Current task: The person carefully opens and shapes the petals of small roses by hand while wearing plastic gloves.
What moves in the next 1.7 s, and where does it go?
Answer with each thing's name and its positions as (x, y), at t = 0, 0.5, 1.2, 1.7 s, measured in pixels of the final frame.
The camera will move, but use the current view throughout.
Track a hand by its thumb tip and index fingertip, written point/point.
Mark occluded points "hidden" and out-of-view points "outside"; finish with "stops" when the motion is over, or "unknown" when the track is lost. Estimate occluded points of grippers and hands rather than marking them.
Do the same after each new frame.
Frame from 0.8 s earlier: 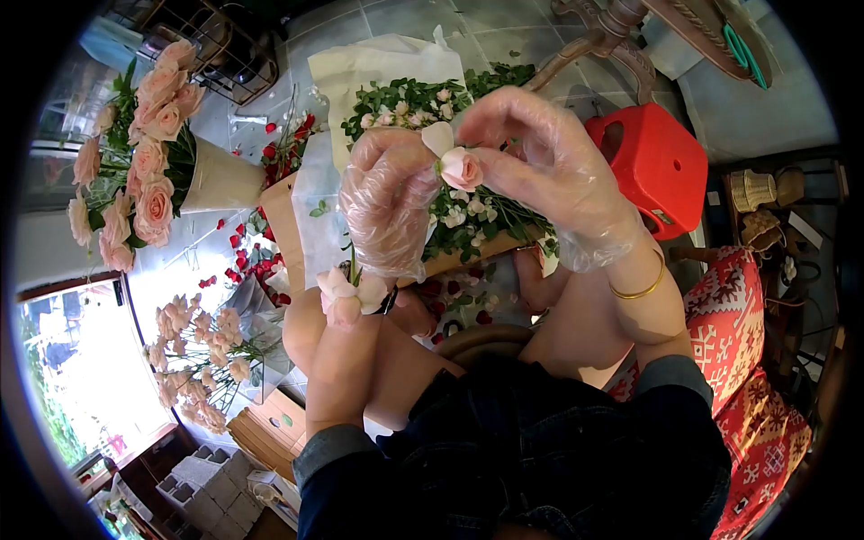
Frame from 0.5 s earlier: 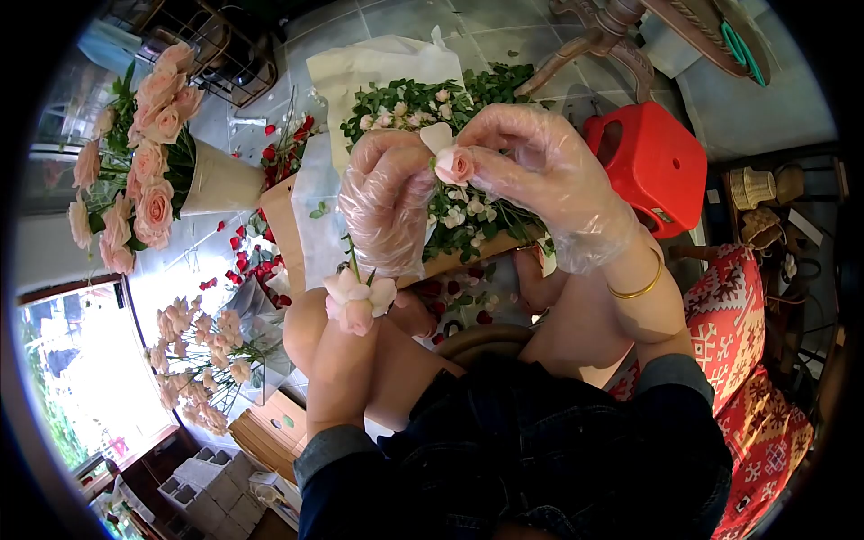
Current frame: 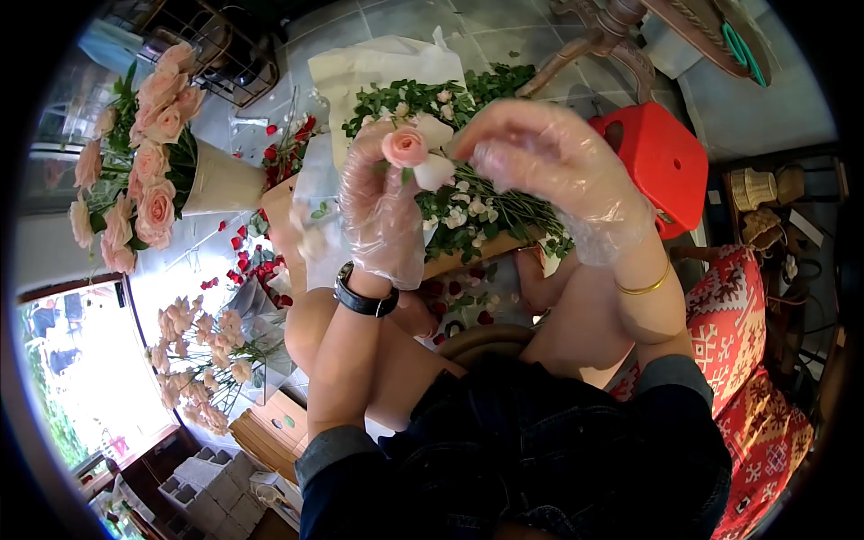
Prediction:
pink rose sprig with two blooms: (406, 150) (432, 153) (466, 165) (467, 172)
left hand: (421, 172)/(392, 137) (436, 178)/(414, 132) (448, 174)/(450, 164) (453, 180)/(449, 162)
right hand: (485, 152)/(467, 143) (496, 160)/(490, 106) (496, 152)/(475, 108) (479, 164)/(467, 161)

